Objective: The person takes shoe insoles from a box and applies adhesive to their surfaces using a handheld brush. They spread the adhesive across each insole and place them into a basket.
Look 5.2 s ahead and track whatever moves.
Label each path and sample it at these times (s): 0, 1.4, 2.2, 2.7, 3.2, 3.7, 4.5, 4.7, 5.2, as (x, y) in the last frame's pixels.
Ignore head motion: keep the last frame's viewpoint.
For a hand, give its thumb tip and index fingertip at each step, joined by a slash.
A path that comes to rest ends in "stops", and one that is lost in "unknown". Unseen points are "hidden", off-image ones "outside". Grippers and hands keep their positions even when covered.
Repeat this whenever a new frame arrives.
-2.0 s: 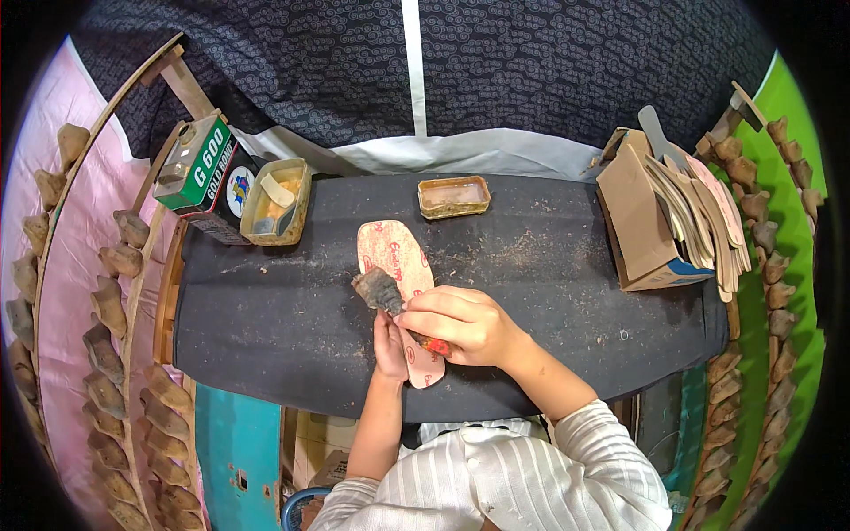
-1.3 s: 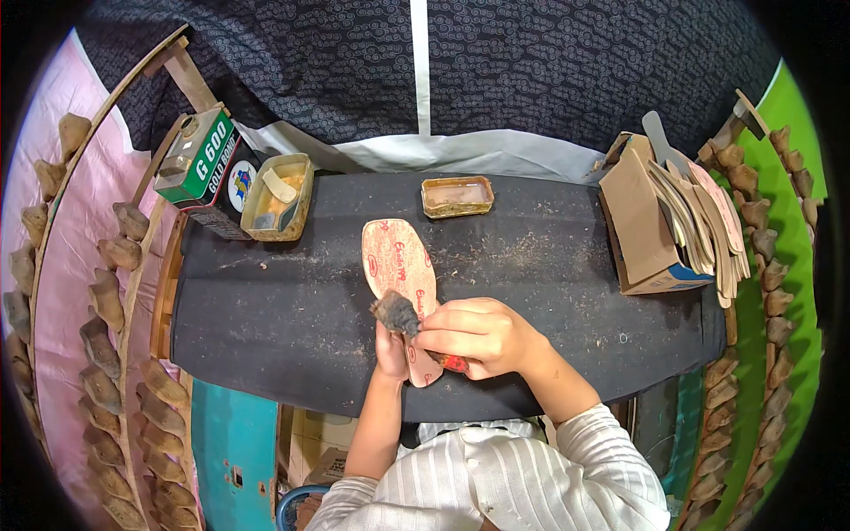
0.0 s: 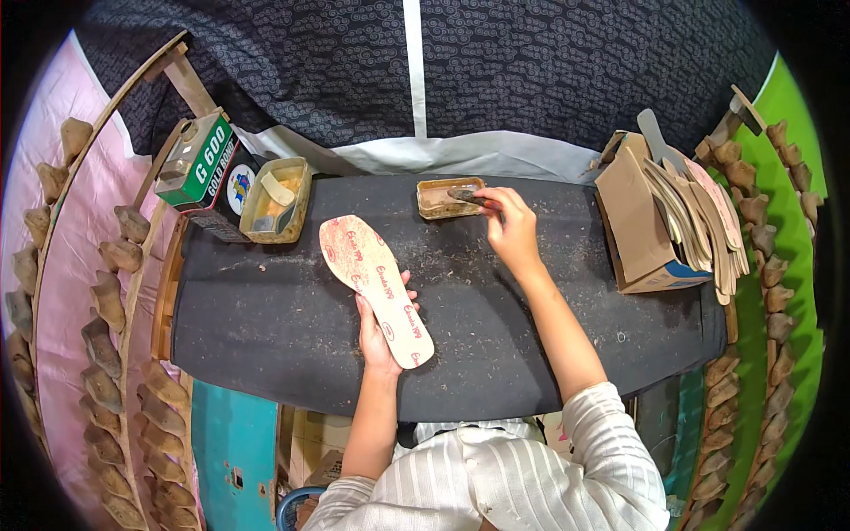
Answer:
red-handled glue brush: (475, 199) (418, 329) (403, 318) (416, 343) (428, 359) (430, 331) (433, 343) (422, 347) (437, 371)
left hand: (355, 297)/(381, 269) (358, 300)/(390, 273) (367, 303)/(401, 277) (363, 303)/(402, 277) (358, 302)/(388, 273) (353, 302)/(380, 271) (352, 299)/(381, 271) (351, 299)/(379, 271) (348, 300)/(372, 271)
right hand: (490, 207)/(480, 194) (444, 352)/(425, 335) (433, 350)/(416, 331) (439, 359)/(418, 343) (457, 365)/(429, 355) (458, 344)/(431, 330) (454, 353)/(430, 344) (452, 360)/(426, 353) (460, 377)/(435, 373)

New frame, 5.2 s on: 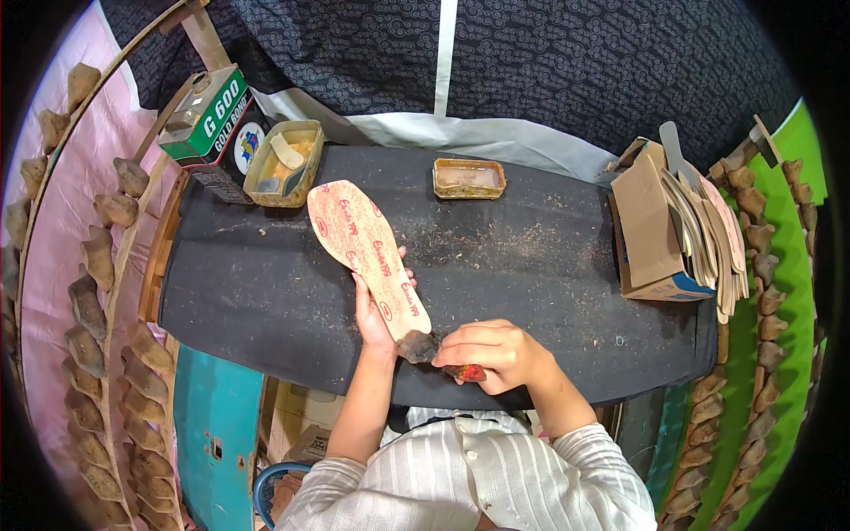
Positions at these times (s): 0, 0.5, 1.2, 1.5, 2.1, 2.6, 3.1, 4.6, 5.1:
red-handled glue brush: (441, 356) (451, 346) (443, 293) (454, 321) (446, 308) (457, 327) (452, 354) (478, 183) (481, 186)
left hand: (351, 273)/(379, 244) (350, 272)/(382, 244) (355, 270)/(391, 244) (354, 271)/(387, 245) (351, 269)/(380, 243) (347, 271)/(378, 244) (347, 270)/(376, 243) (359, 270)/(396, 246) (363, 270)/(402, 247)
right hand: (464, 364)/(441, 357) (479, 354)/(453, 346) (469, 318)/(450, 301) (478, 331)/(458, 315) (473, 331)/(453, 317) (474, 343)/(460, 329) (476, 364)/(455, 357) (492, 199)/(484, 181) (501, 213)/(514, 186)

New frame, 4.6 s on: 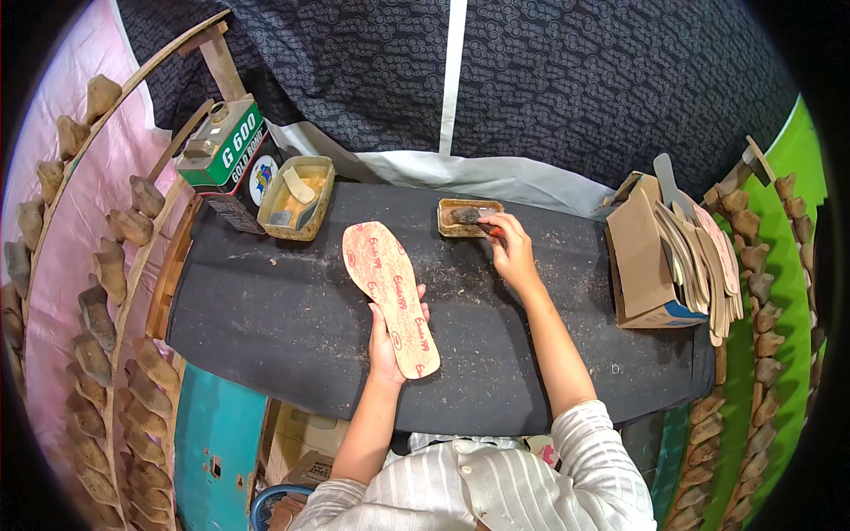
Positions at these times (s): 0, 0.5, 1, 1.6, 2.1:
tan insole with red print: (394, 296) (396, 294) (428, 305) (439, 380) (390, 510)
left hand: (366, 303)/(401, 280) (370, 303)/(407, 281) (409, 317)/(422, 297) (443, 429)/(426, 407) outside/(400, 529)
right hand: (492, 236)/(485, 220) (501, 250)/(512, 225) (453, 305)/(449, 294) (465, 379)/(453, 363) (411, 511)/(392, 490)

